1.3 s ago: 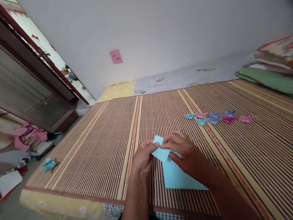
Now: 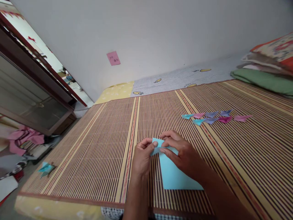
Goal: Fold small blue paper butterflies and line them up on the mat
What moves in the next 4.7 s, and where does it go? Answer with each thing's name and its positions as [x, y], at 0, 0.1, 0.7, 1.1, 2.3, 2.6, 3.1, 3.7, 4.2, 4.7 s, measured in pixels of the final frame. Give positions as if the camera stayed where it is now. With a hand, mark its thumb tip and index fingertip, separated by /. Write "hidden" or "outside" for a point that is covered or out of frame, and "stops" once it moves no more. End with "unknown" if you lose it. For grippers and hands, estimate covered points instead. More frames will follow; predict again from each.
small light blue folding paper: [158, 145] [159, 145] [161, 146] [162, 145] stops
left hand: [159, 141]/[157, 143] [158, 141]/[157, 143] [158, 143]/[161, 145] [163, 142]/[162, 144] [164, 142]/[163, 145] [163, 142]/[163, 146] [163, 142]/[163, 145] [164, 141]/[164, 146] [160, 139]/[160, 142] [161, 140]/[162, 142]
right hand: [163, 148]/[164, 151] [163, 146]/[165, 150] [165, 143]/[168, 149] [165, 143]/[168, 148] [167, 141]/[169, 148] [166, 141]/[167, 147] [166, 140]/[167, 146] [166, 140]/[167, 147] [167, 138]/[168, 144] [168, 138]/[170, 144]

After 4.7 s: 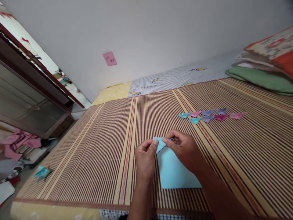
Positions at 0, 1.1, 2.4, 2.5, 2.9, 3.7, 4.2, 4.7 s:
right hand: [164, 138]/[166, 143] [163, 137]/[164, 134] [164, 141]/[164, 139] [165, 142]/[163, 140] [164, 142]/[162, 140] [164, 141]/[166, 143] [162, 141]/[165, 139] [163, 140]/[161, 140]

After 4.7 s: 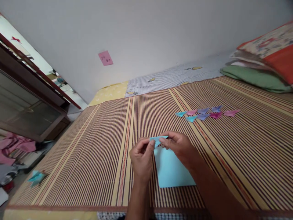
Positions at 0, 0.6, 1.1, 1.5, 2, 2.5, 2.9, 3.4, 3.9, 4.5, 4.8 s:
left hand: [153, 141]/[154, 142] [152, 140]/[152, 141] [155, 142]/[156, 144] [156, 142]/[157, 145] [157, 141]/[156, 145] [158, 143]/[157, 147] [164, 144]/[159, 145] [161, 142]/[162, 147] [160, 143]/[162, 151] [159, 145]/[161, 153] [155, 142]/[162, 156]
right hand: [160, 139]/[158, 139] [161, 140]/[157, 140] [161, 147]/[165, 150] [158, 149]/[164, 150] [158, 143]/[163, 149] [158, 141]/[163, 147] [160, 137]/[163, 142] [164, 133]/[165, 138] stops

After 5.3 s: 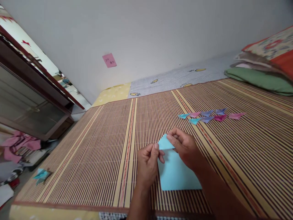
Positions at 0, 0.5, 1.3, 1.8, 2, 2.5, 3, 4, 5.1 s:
small light blue folding paper: [165, 143] [164, 144] [162, 145] [162, 144] [163, 145] [165, 144] [165, 144] [158, 144] [160, 148]
left hand: [157, 143]/[164, 156] [160, 144]/[163, 155] [163, 143]/[162, 154] [163, 143]/[163, 156] [163, 143]/[164, 156] [160, 143]/[167, 154] [164, 143]/[166, 155] [158, 142]/[157, 151] [164, 148]/[161, 157]
right hand: [167, 135]/[169, 140] [166, 136]/[168, 141] [164, 138]/[167, 142] [164, 138]/[165, 137] [162, 139]/[166, 145] [166, 137]/[170, 146] [163, 139]/[167, 146] [163, 141]/[163, 139] [162, 142]/[165, 141]

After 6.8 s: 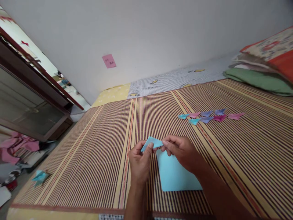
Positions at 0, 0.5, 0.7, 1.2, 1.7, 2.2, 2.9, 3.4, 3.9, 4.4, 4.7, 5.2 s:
small light blue folding paper: [152, 143] [153, 147] [157, 148] [153, 145] [159, 150] [164, 147] [164, 149] [159, 148] [161, 148] [161, 148] stops
left hand: [153, 143]/[154, 147] [154, 146]/[155, 152] [158, 148]/[158, 155] [154, 144]/[155, 152] [163, 150]/[162, 157] [158, 147]/[163, 156] [158, 146]/[163, 160] [165, 148]/[163, 156] [162, 147]/[162, 157] [163, 149]/[163, 155] [164, 148]/[164, 156] [162, 147]/[164, 158]
right hand: [163, 141]/[162, 149] [163, 151]/[166, 156] [160, 155]/[162, 160] [161, 151]/[167, 155] [160, 145]/[162, 148] [166, 137]/[170, 146] [164, 139]/[169, 148] [161, 143]/[165, 149] [164, 142]/[168, 150] [165, 141]/[164, 143] [166, 142]/[163, 141] [167, 145]/[164, 144]

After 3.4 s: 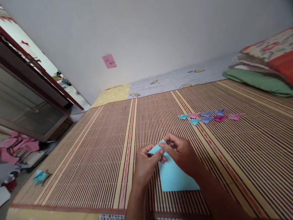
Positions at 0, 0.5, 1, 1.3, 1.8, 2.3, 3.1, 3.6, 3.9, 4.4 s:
small light blue folding paper: [159, 148] [161, 148] [162, 148] [162, 148] [163, 149] [164, 152] [163, 153] [161, 150] [161, 151] [159, 149]
right hand: [161, 143]/[166, 149] [165, 142]/[168, 150] [166, 141]/[164, 143] [166, 142]/[164, 141] [167, 145]/[165, 143] [168, 148]/[168, 149] [164, 147]/[164, 143] [164, 147]/[163, 150] [164, 146]/[167, 153] [161, 156]/[165, 160]

